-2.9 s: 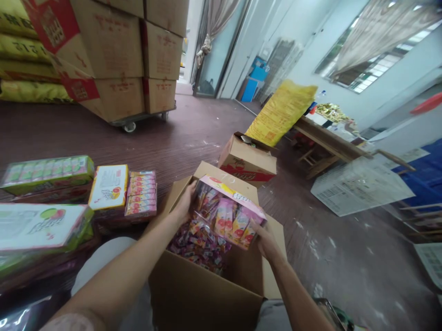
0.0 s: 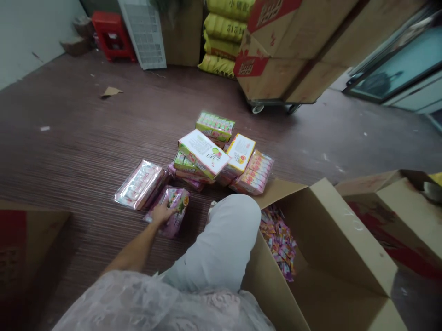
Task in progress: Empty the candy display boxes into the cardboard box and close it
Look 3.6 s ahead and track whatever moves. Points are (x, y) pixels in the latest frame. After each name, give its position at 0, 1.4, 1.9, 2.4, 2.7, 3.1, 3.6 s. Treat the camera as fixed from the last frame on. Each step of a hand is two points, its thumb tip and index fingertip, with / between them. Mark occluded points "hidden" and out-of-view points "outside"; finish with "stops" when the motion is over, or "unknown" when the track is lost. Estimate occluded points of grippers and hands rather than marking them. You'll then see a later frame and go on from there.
purple passion fruit candy box: (169, 210) (386, 321) (339, 252) (340, 249) (354, 241) (376, 258) (387, 258)
left hand: (177, 210)/(167, 201) (371, 284)/(368, 284) (369, 213)/(376, 228) (340, 216)/(339, 220) (352, 218)/(346, 223) (351, 201)/(346, 209) (350, 205)/(337, 215)

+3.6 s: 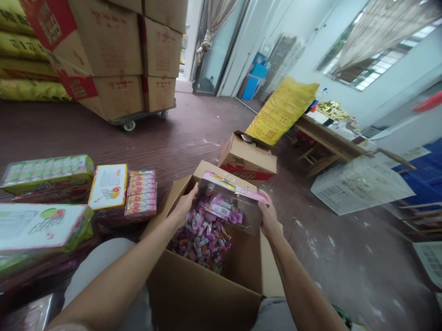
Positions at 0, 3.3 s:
orange candy box: (31, 314) (12, 284)
left hand: (198, 182)/(203, 190) outside
right hand: (258, 202)/(260, 191) (213, 316)/(212, 299)

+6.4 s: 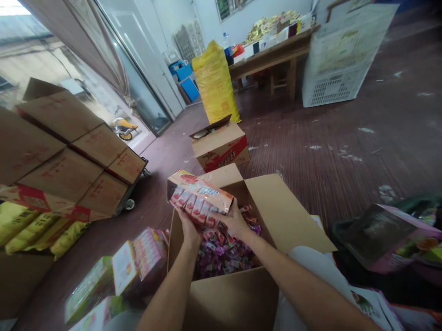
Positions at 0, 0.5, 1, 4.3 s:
orange candy box: (200, 199) (201, 210) (205, 202) hidden
left hand: (175, 206)/(189, 196) (179, 219)/(189, 219) (168, 216)/(179, 215) outside
right hand: (209, 216)/(221, 196) (216, 205)/(224, 184) (223, 200)/(223, 184) unknown

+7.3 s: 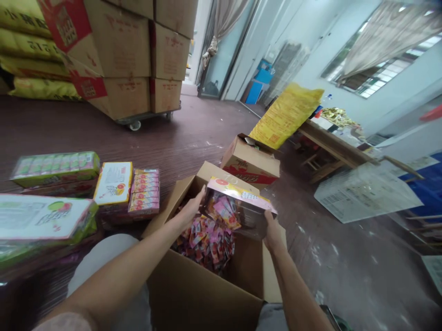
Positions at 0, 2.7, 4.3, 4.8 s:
purple passion fruit candy box: hidden (32, 290) (222, 217) (220, 208)
left hand: (202, 180)/(210, 189) outside/(30, 252) (205, 194)/(204, 194) (199, 189)/(203, 193)
right hand: (260, 207)/(255, 201) (174, 318)/(167, 298) unknown

